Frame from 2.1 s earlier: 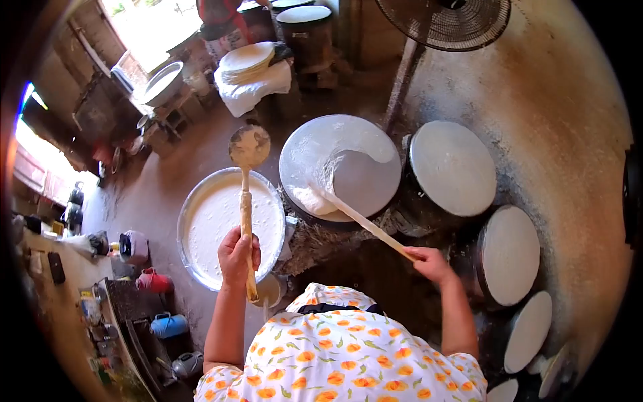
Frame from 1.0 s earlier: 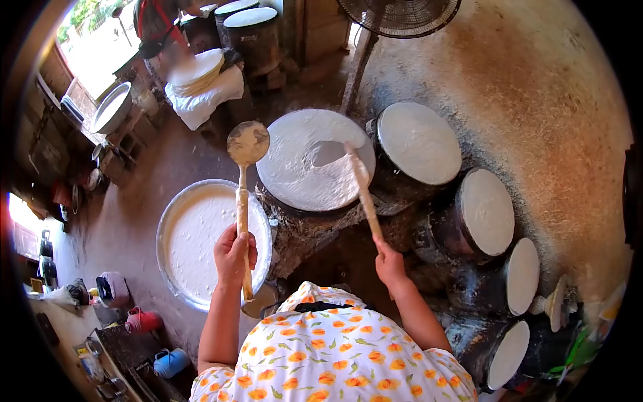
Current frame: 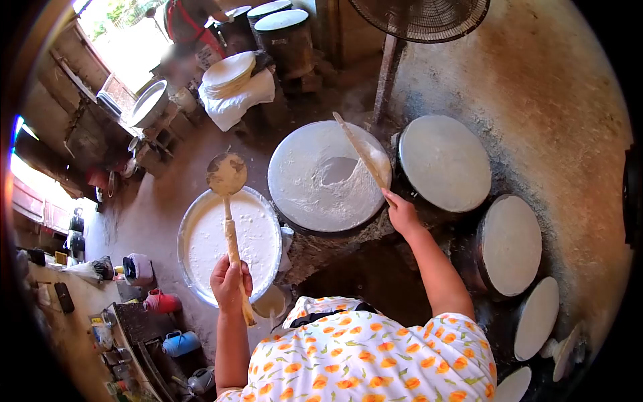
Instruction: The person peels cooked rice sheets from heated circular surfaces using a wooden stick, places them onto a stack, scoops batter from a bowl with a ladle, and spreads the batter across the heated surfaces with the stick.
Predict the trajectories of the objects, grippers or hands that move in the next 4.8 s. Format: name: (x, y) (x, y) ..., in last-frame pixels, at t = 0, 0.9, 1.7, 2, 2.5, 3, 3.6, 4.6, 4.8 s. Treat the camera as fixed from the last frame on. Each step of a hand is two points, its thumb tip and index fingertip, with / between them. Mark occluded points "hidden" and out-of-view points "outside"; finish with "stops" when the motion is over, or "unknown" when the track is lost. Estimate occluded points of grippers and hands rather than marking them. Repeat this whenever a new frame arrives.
metal ladle with wooden handle: (231, 232) (241, 226) (266, 217) (286, 224) (253, 249) (187, 271) (245, 280) hidden hidden
long flat wooden stick: (366, 161) (364, 201) (340, 215) (355, 207) (333, 174) (361, 211) (341, 249) (488, 396) outside
left hand: (235, 263)/(241, 266) (238, 257)/(245, 264) (268, 238)/(271, 242) (286, 242)/(290, 248) (240, 276)/(255, 269) (187, 291)/(195, 284) (247, 282)/(249, 284) (445, 321)/(445, 321) (481, 337)/(480, 336)
right hand: (393, 203)/(386, 189) (384, 239)/(378, 217) (377, 248)/(361, 231) (380, 264)/(373, 241) (373, 260)/(360, 240) (366, 243)/(364, 220) (357, 315)/(355, 293) outside outside

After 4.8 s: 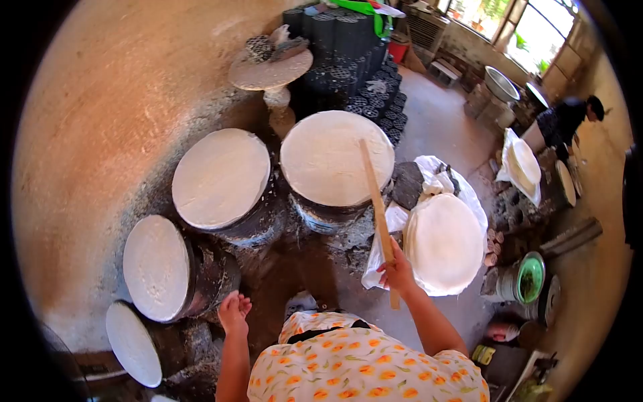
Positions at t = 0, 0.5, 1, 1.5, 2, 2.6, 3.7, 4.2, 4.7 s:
long flat wooden stick: (380, 219) (392, 251) (404, 241) (374, 256) (417, 266) (458, 321) hidden (287, 212) (174, 337)
round white rice sheet: (337, 158) (337, 158) (337, 158) (343, 156) (364, 133) (464, 240) (443, 241) stops
left hand: (234, 296)/(236, 291) (298, 209)/(302, 206) (363, 208)/(363, 204) (357, 186)/(354, 185) (380, 155)/(385, 150) (437, 209)/(436, 210) (267, 376)/(266, 374) outside outside
right hand: (387, 267)/(392, 240) (395, 297)/(404, 273) (407, 287)/(411, 264) (397, 317)/(398, 294) (404, 319)/(416, 299) (429, 345)/(445, 336) (440, 242)/(443, 238) (307, 255)/(304, 241) (221, 348)/(212, 344)

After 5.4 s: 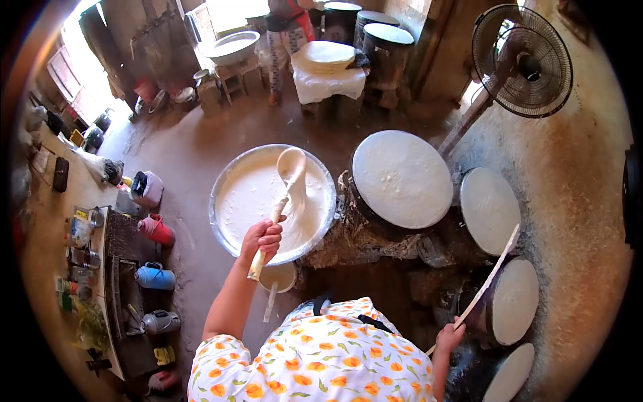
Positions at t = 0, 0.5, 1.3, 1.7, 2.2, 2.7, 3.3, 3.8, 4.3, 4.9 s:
metal ladle with wooden handle: (278, 209) (240, 210) (277, 206) (474, 264) outside outside hidden hidden outside outside
long flat wooden stick: (482, 289) (472, 274) (449, 266) (467, 310) outside outside outside outside outside outside
left hand: (270, 220)/(282, 218) (236, 234)/(242, 227) (272, 225)/(274, 224) (455, 277)/(454, 281) outside outside unknown
right hand: (450, 325)/(455, 317) (445, 312)/(449, 303) (432, 317)/(442, 304) (426, 376)/(443, 364) outside outside outside outside outside outside

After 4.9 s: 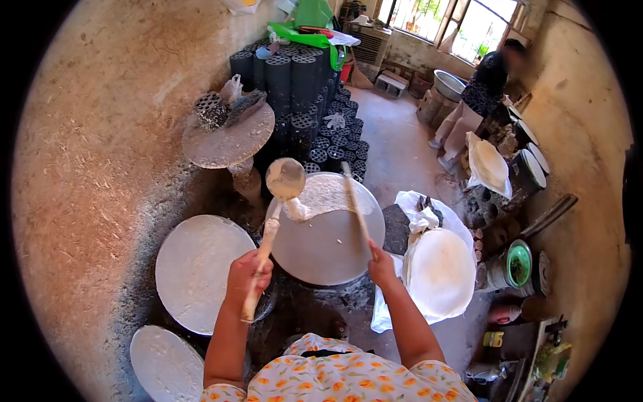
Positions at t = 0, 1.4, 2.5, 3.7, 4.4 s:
metal ladle with wooden handle: (269, 233) (246, 258) (276, 293) (242, 307) (271, 293)
long flat wooden stick: (360, 216) (330, 257) (346, 260) (368, 290) (381, 253)
left hand: (259, 257)/(269, 255) (249, 284)/(258, 275) (280, 317)/(286, 307) (242, 333)/(252, 325) (270, 321)/(278, 312)
right hand: (372, 261)/(368, 243) (387, 270)/(370, 262) (391, 274)/(378, 265) (387, 339)/(379, 323) (398, 301)/(391, 289)

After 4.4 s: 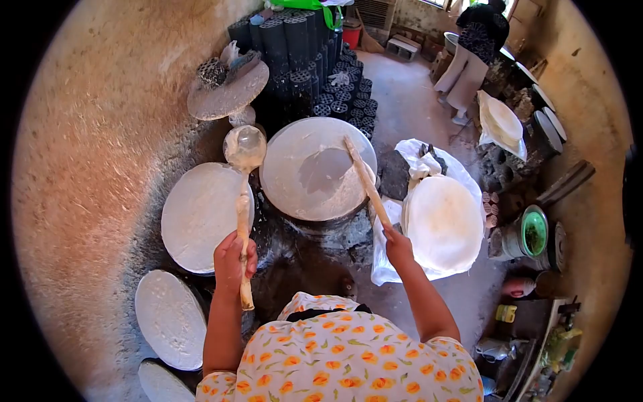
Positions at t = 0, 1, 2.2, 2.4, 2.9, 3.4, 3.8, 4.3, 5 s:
metal ladle with wooden handle: (243, 210) (253, 219) (264, 215) (260, 218) (240, 229) (235, 237) (235, 238) (239, 239) (253, 226)
long flat wooden stick: (371, 191) (353, 178) (345, 211) (331, 212) (332, 210) (347, 177) (344, 180) (355, 199) (349, 178)
left hand: (239, 238)/(250, 231) (250, 249)/(259, 239) (259, 241)/(270, 235) (255, 243)/(267, 237) (239, 256)/(249, 247) (236, 264)/(244, 255) (234, 265)/(244, 258) (238, 263)/(247, 268) (253, 248)/(261, 255)
right hand: (391, 245)/(382, 229) (389, 221)/(380, 201) (381, 258)/(370, 241) (369, 260)/(358, 242) (380, 247)/(362, 233) (371, 216)/(364, 197) (367, 228)/(356, 210) (370, 240)/(364, 215) (372, 222)/(365, 203)

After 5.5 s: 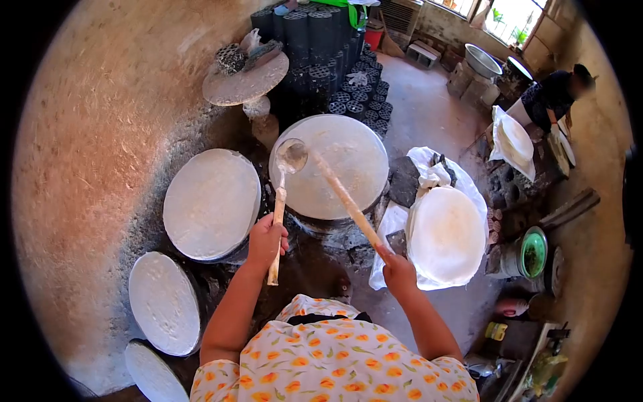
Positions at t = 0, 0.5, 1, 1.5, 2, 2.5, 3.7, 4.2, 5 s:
metal ladle with wooden handle: (279, 204) (305, 189) (311, 182) (294, 174) (266, 192) (244, 209) (135, 304) outside outside
long flat wooden stick: (351, 206) (355, 204) (360, 204) (352, 200) (357, 199) (340, 173) (276, 204) (221, 261) (219, 264)
left hand: (281, 225)/(285, 228) (304, 208)/(308, 209) (311, 199)/(314, 201) (289, 189)/(297, 190) (261, 214)/(272, 205) (240, 233)/(251, 226) (147, 330)/(151, 314) outside outside
right hand: (387, 266)/(379, 244) (394, 260)/(382, 243) (392, 258)/(380, 239) (380, 251)/(370, 231) (379, 250)/(371, 227) (366, 217)/(356, 199) (319, 240)/(300, 221) (260, 275)/(238, 261) (249, 286)/(244, 270)

